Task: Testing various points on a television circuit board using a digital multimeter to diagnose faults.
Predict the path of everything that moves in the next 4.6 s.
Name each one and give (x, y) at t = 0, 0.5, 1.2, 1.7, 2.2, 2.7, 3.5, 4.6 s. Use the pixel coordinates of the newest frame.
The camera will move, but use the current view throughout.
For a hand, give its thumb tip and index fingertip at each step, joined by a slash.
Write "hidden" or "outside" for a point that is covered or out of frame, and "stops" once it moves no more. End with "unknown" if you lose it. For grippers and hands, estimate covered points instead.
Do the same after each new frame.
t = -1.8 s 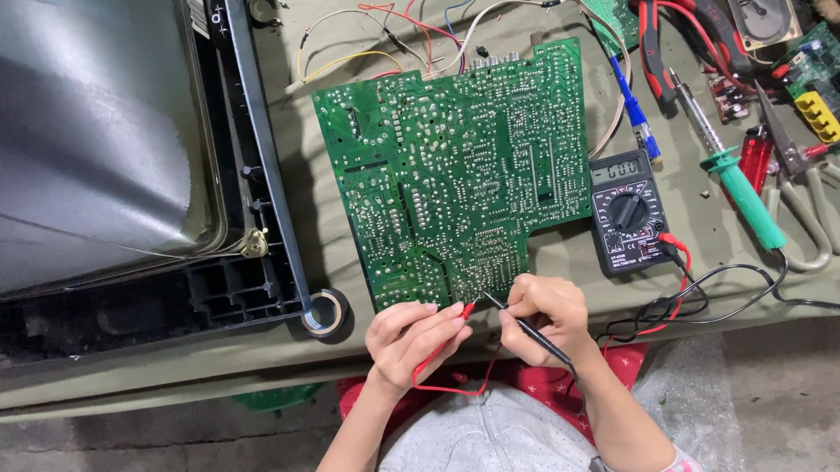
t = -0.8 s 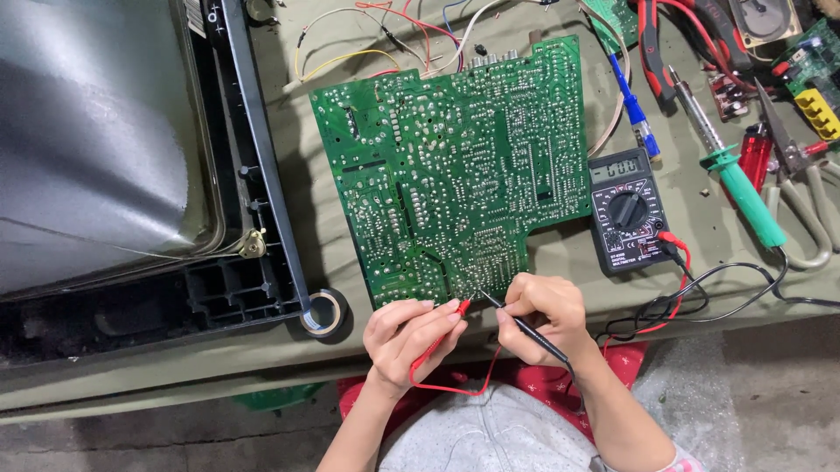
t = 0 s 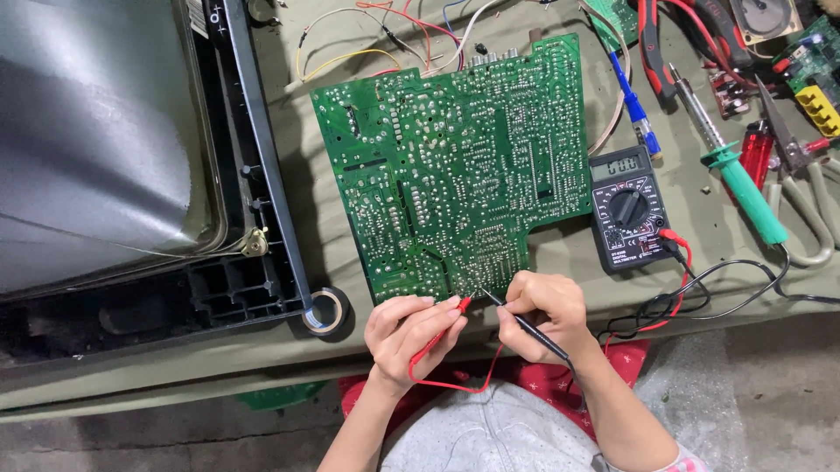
red multimeter probe: (441, 332) (456, 333) (458, 330) (458, 331) (454, 339) (467, 306) (460, 302) (474, 297)
black multimeter probe: (529, 326) (531, 324) (529, 321) (530, 320) (545, 307) (540, 301) (530, 289) (528, 289)
left hand: (458, 315)/(455, 312) (477, 324)/(469, 317) (477, 318)/(468, 312) (475, 318)/(470, 310) (474, 326)/(468, 319) (485, 284)/(489, 279) (475, 282)/(475, 277) (488, 281)/(495, 270)
right hand: (500, 305)/(521, 318) (503, 301)/(521, 313) (502, 299)/(520, 311) (503, 298)/(521, 309) (522, 282)/(537, 294) (514, 273)/(526, 278) stops

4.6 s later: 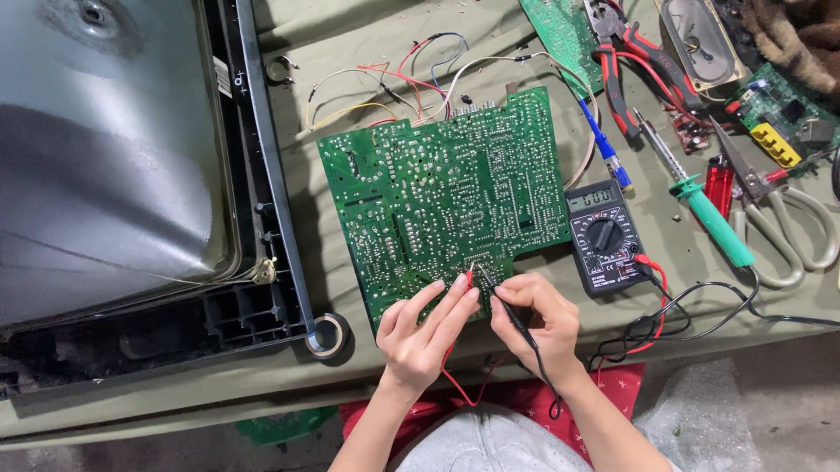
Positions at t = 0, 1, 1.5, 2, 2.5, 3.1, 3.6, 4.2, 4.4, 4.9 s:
red multimeter probe: (458, 316) (459, 315) (459, 316) (460, 321) (461, 319) (461, 321) (461, 320) (369, 354) (348, 351) (370, 333)
black multimeter probe: (509, 309) (510, 310) (510, 311) (518, 318) (513, 314) (512, 312) (512, 311) (530, 333) (532, 318) (462, 321)
left hand: (471, 301)/(476, 291) (468, 303)/(476, 292) (465, 303)/(473, 292) (475, 307)/(478, 299) (478, 307)/(481, 299) (478, 305)/(480, 297) (476, 304)/(479, 296) (384, 346)/(385, 339) (359, 337)/(365, 333) (388, 317)/(389, 312)
right hand: (494, 299)/(502, 301) (495, 299)/(503, 301) (493, 299)/(502, 301) (502, 302)/(511, 305) (497, 301)/(505, 301) (497, 299)/(505, 300) (495, 299)/(506, 299) (512, 316)/(524, 315) (516, 304)/(538, 301) (440, 307)/(453, 310)

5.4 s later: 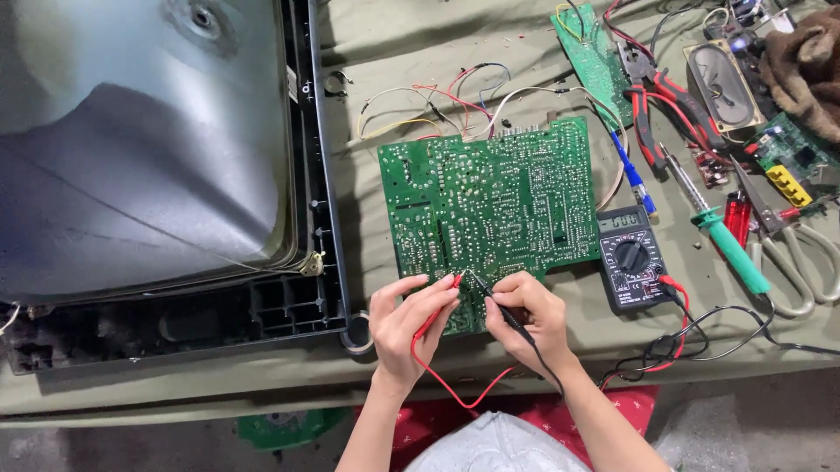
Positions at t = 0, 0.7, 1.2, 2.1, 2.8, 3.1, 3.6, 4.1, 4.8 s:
right hand: (486, 299)/(494, 305) (497, 297)/(510, 305) (493, 300)/(506, 308) (498, 302)/(510, 310) (496, 301)/(512, 311) (497, 302)/(514, 310) (497, 303)/(513, 311) (499, 303)/(517, 312) (497, 301)/(506, 313)

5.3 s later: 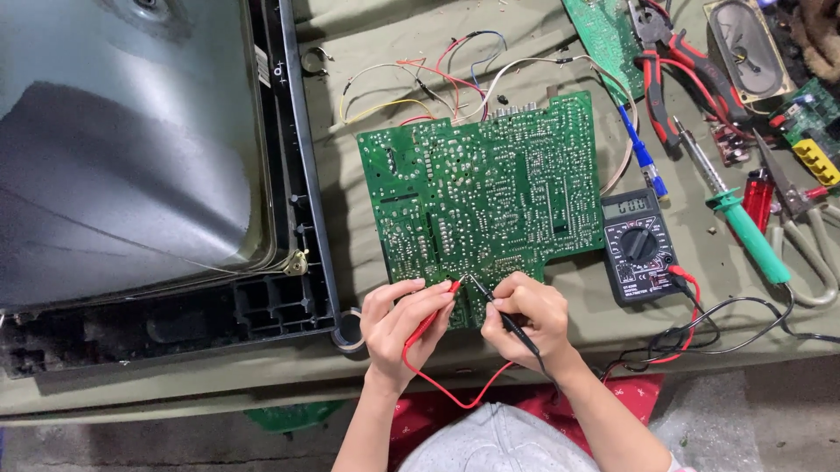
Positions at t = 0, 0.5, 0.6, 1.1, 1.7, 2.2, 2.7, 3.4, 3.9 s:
red multimeter probe: (433, 313) (412, 317) (407, 315) (410, 312) (410, 311) (415, 314) (418, 315) (414, 309) (414, 309)
black multimeter probe: (507, 317) (499, 316) (493, 310) (483, 308) stops
left hand: (452, 298)/(454, 296) (430, 304)/(430, 298) (424, 299)/(425, 293) (427, 293)/(427, 290) (425, 294)/(425, 291) (427, 293)/(424, 296) (429, 294)/(426, 297) (425, 294)/(425, 289) (433, 291)/(430, 286)
right hand: (490, 302)/(500, 314) (478, 300)/(489, 309) (471, 298)/(485, 304) (464, 293)/(472, 301) (460, 296)/(468, 309) (459, 299)/(475, 308) (461, 297)/(478, 307) (467, 297)/(483, 306) (465, 295)/(476, 305)

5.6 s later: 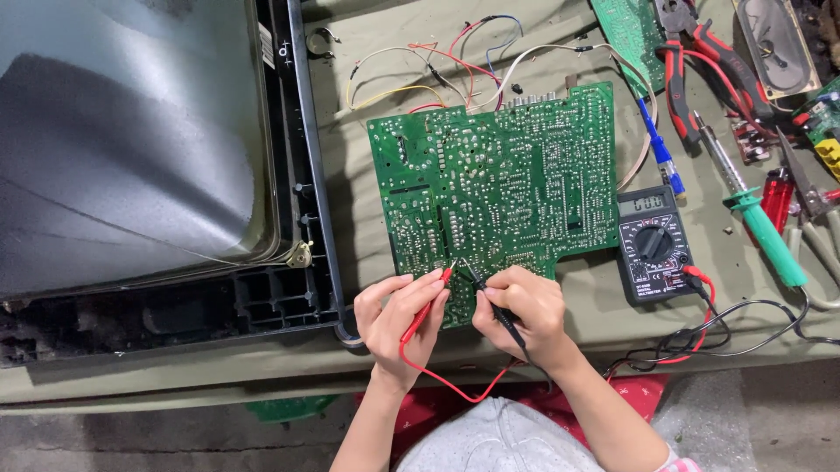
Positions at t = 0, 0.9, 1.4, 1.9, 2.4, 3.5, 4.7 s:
red multimeter probe: (427, 305) (428, 307) (430, 312) (426, 276) (431, 274) (439, 272) (433, 279)
black multimeter probe: (496, 307) (494, 305) (514, 313) (492, 276) stops
left hand: (447, 289)/(444, 284) (449, 289)/(446, 286) (446, 296)/(446, 292) (443, 257)/(443, 253) (448, 258)/(451, 253) stops
right hand: (478, 292)/(489, 303) (478, 292)/(490, 303) (496, 296)/(514, 308) (476, 260)/(486, 269) (474, 256)/(483, 267) (477, 257)/(485, 274) (478, 261)/(487, 275)

